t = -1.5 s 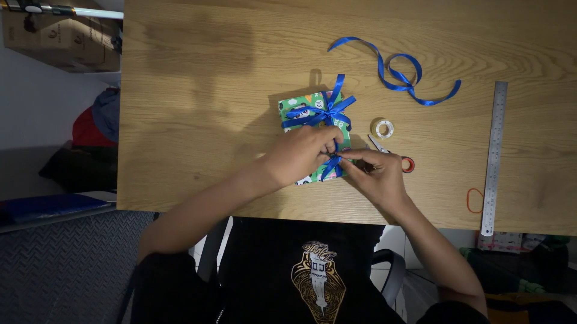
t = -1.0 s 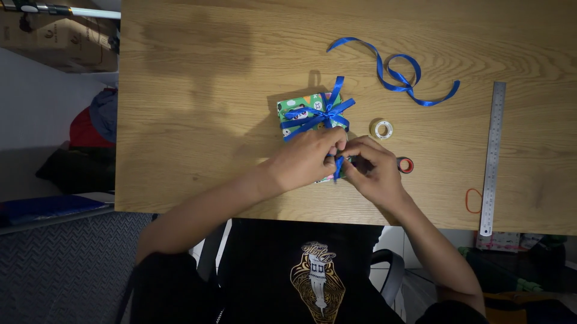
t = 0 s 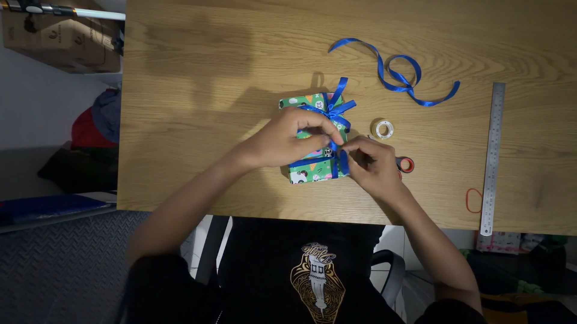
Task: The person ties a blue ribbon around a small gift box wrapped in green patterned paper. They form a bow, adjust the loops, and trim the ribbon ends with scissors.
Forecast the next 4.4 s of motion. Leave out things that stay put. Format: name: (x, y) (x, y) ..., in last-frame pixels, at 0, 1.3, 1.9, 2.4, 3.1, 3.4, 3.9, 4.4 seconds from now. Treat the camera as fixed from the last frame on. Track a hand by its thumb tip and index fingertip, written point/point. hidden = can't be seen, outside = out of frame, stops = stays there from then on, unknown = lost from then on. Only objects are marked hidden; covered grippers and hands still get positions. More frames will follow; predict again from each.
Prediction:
left hand: (325, 142)/(340, 142) (324, 153)/(316, 152) (321, 151)/(319, 147) (334, 154)/(334, 146) (334, 155)/(342, 132) (337, 161)/(343, 139) (335, 158)/(334, 148) (341, 169)/(336, 153)

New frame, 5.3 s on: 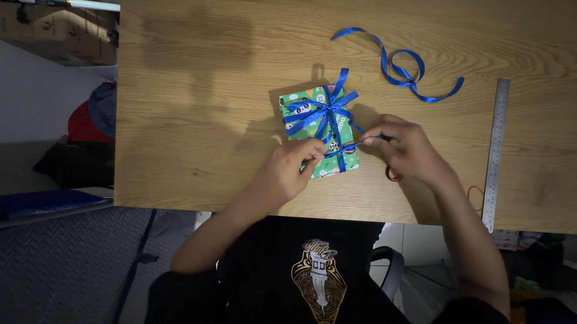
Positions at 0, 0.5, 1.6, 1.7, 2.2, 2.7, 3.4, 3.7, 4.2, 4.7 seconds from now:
green patterned gift box: (319, 131) (319, 131) (315, 132) (315, 132) (317, 131) (315, 131) (309, 133) stops
blue ribbon with bow: (341, 150) (338, 153) (337, 149) (337, 149) (337, 150) (334, 150) (323, 157) stops
left hand: (319, 160)/(324, 148) (299, 163)/(286, 152) (318, 168)/(316, 162) (318, 168)/(315, 166) (319, 173)/(315, 169) (332, 170)/(322, 158) (307, 168)/(302, 166) (310, 163)/(299, 166) (310, 159)/(316, 153) (316, 167)/(315, 151)
right hand: (364, 143)/(362, 141) (354, 152)/(359, 150) (352, 130)/(355, 134) (353, 128)/(357, 134) (353, 129)/(355, 135) (350, 150)/(345, 136) (345, 156)/(351, 149) (336, 176)/(342, 172) (331, 165)/(328, 159) (331, 162)/(333, 154)

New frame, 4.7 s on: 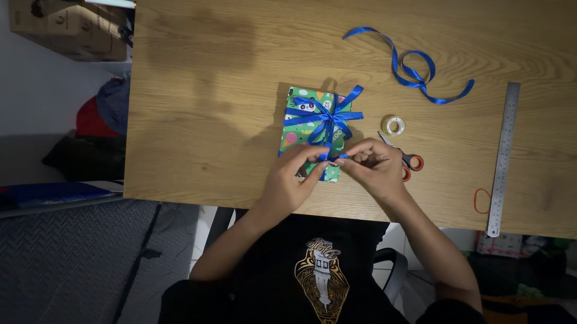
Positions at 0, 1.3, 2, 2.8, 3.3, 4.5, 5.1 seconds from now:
red and black scissors: (403, 157) (403, 157) (410, 154) (389, 166) (397, 156) (363, 158) (358, 158)
blue ribbon with bow: (330, 157) (327, 159) (331, 154) (340, 155) (339, 148) (332, 151) (332, 151)
crinkled blue ribbon scrap: hidden hidden (369, 141) (372, 143) (374, 138) (361, 124) (365, 128)
left hand: (327, 166)/(326, 150) (319, 160)/(318, 153) (328, 157)/(326, 149) (346, 169)/(355, 151) (338, 155)/(349, 128) (344, 147)/(350, 128) (348, 149)/(355, 130)
right hand: (341, 162)/(344, 154) (356, 163)/(357, 147) (405, 169)/(419, 164) (371, 176)/(365, 168) (378, 168)/(379, 156) (370, 180)/(379, 150) (367, 178)/(371, 149)

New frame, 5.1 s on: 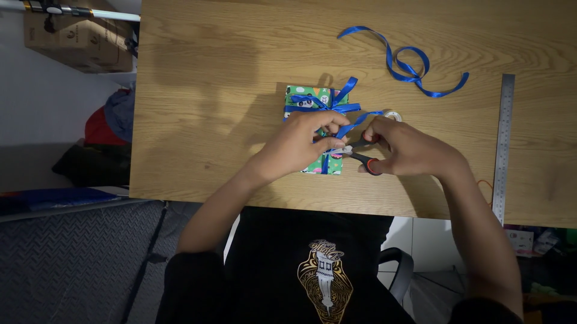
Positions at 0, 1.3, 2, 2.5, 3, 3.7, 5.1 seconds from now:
red and black scissors: (353, 150) (390, 150) stops
crinkled blue ribbon scrap: (359, 120) (258, 103) stops
left hand: (344, 143)/(350, 123) (287, 150)/(273, 138) (316, 173)/(288, 147) (317, 173)/(289, 142) (313, 175)/(284, 136) (308, 170)/(287, 136) (308, 109)/(306, 101)
right hand: (365, 171)/(368, 143) (402, 165)/(411, 160) (330, 170)/(352, 140) (334, 173)/(356, 139) (332, 177)/(347, 142) (342, 173)/(356, 140) (363, 112)/(360, 96)

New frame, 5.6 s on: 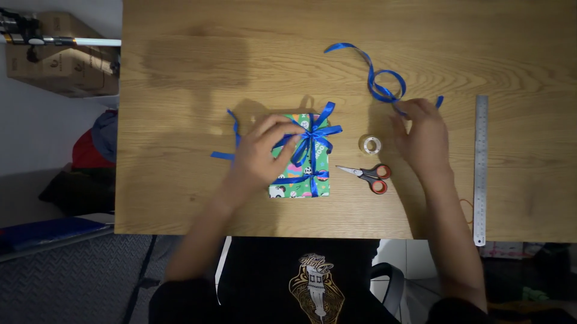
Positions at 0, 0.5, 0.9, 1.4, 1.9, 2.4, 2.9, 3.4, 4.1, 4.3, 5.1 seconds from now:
green patterned gift box: (299, 156) (299, 156) (299, 156) (299, 156) (299, 156) (299, 156) (299, 156) (299, 156) (299, 156) (299, 156) (314, 153)
long blue satin ribbon: (384, 88) (385, 104) (376, 139) (352, 161) (317, 169) (270, 171) (261, 156) (259, 171) (257, 173) (257, 173) (342, 169)
left hand: (297, 142)/(298, 133) (367, 157)/(378, 127) (360, 141)/(362, 132) (344, 166)/(343, 158) (298, 168)/(289, 163) (323, 188)/(323, 171) (311, 167)/(315, 161) (322, 175)/(318, 157) (318, 170)/(315, 157) (318, 170)/(316, 159) (332, 169)/(339, 151)
right hand: (395, 119)/(399, 107) (408, 158)/(408, 145) (461, 163)/(468, 148) (390, 171)/(391, 167) (367, 196)/(363, 186) (347, 179)/(347, 172) (343, 184)/(344, 176) (334, 178)/(333, 169) (325, 187)/(325, 169) (324, 188)/(320, 173) (339, 180)/(340, 169)

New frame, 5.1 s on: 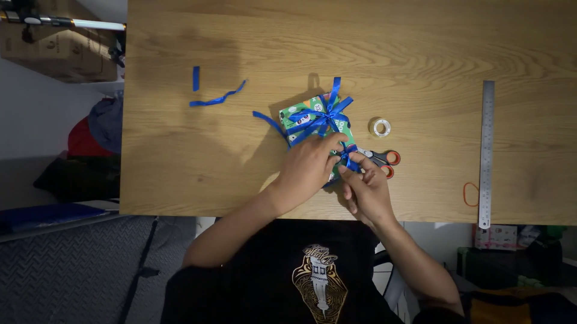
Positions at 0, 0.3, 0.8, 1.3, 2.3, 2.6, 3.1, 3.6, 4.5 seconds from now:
long blue satin ribbon: (347, 157) (350, 158) (353, 163) (354, 157) (339, 151) (340, 154) (356, 145) stops
left hand: (337, 158)/(345, 139) (341, 157)/(347, 144) (344, 158)/(348, 144) (332, 158)/(343, 140) (309, 160)/(296, 145) (320, 159)/(311, 149) (344, 138)/(335, 139) (348, 150)/(345, 143) (347, 144)/(347, 137)
right hand: (343, 169)/(345, 158) (348, 168)/(345, 160) (362, 168)/(367, 168) (373, 164)/(369, 152) (375, 165)/(372, 138) (362, 161)/(364, 148) (368, 146)/(360, 148) (359, 153)/(352, 146) (361, 151)/(359, 143)

